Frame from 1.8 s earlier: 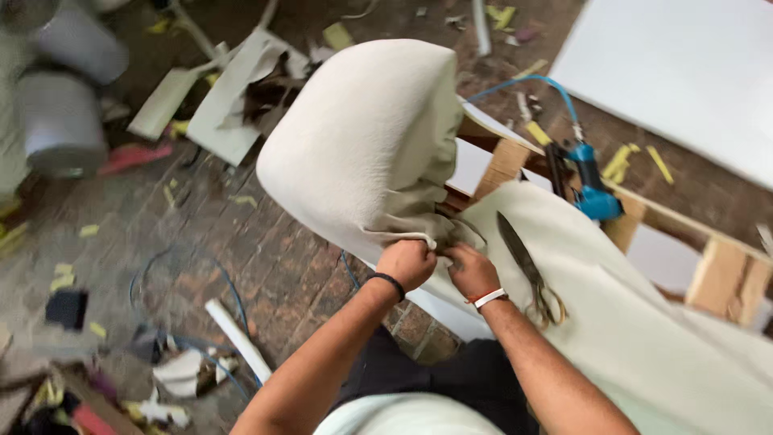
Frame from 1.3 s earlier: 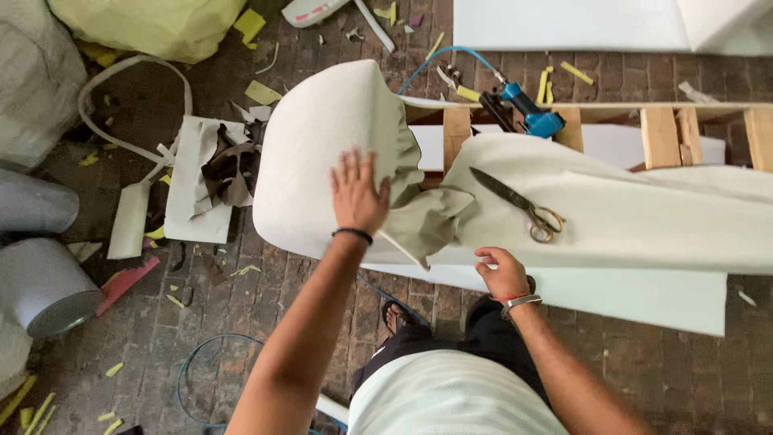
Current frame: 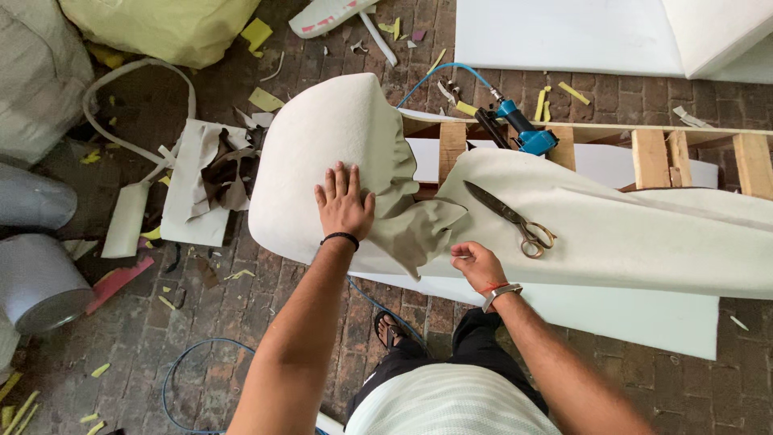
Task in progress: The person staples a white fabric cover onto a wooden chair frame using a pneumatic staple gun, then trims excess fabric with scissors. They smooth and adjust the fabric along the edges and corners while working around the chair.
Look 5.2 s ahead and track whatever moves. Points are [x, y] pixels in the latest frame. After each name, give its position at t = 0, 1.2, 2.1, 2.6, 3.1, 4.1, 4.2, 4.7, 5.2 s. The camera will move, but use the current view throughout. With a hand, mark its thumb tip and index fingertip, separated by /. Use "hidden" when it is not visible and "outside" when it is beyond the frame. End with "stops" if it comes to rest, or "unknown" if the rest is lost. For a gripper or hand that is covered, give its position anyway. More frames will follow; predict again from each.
large metal scissors: [513, 219] [513, 219] [513, 219] [513, 219] [512, 235] [547, 217] [565, 209] [516, 259] [485, 341]
left hand: [371, 195]/[352, 165] [364, 193]/[351, 163] [392, 238]/[385, 225] [436, 247]/[429, 238] [498, 243]/[472, 235] [510, 218]/[513, 212] [518, 210]/[525, 205] [508, 251]/[512, 250] [465, 300]/[457, 308]
right hand: [450, 258]/[451, 249] [454, 250]/[459, 239] [474, 251]/[480, 238] [528, 250]/[533, 239] [573, 255]/[576, 248] [544, 249]/[535, 245] [530, 252]/[517, 248] [473, 287]/[463, 298] [449, 342]/[457, 359]

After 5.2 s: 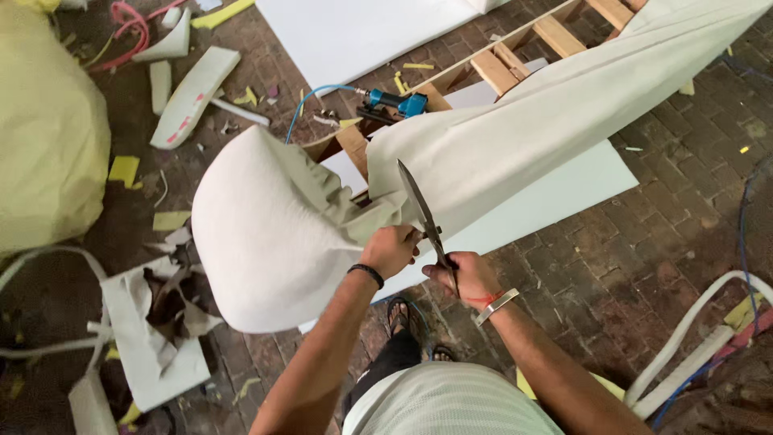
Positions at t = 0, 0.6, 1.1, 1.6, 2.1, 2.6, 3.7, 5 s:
large metal scissors: [430, 230] [379, 312] [235, 378] [180, 399] [235, 399] outside hidden hidden
left hand: [416, 235]/[416, 247] [380, 294]/[377, 296] [298, 327]/[305, 332] [278, 326]/[266, 321] [307, 334]/[305, 331] outside outside [165, 260]/[184, 251]
right hand: [425, 271]/[440, 280] [394, 328]/[412, 322] [309, 365]/[329, 360] [283, 362]/[319, 354] [309, 372]/[330, 369] outside outside [244, 223]/[286, 227]

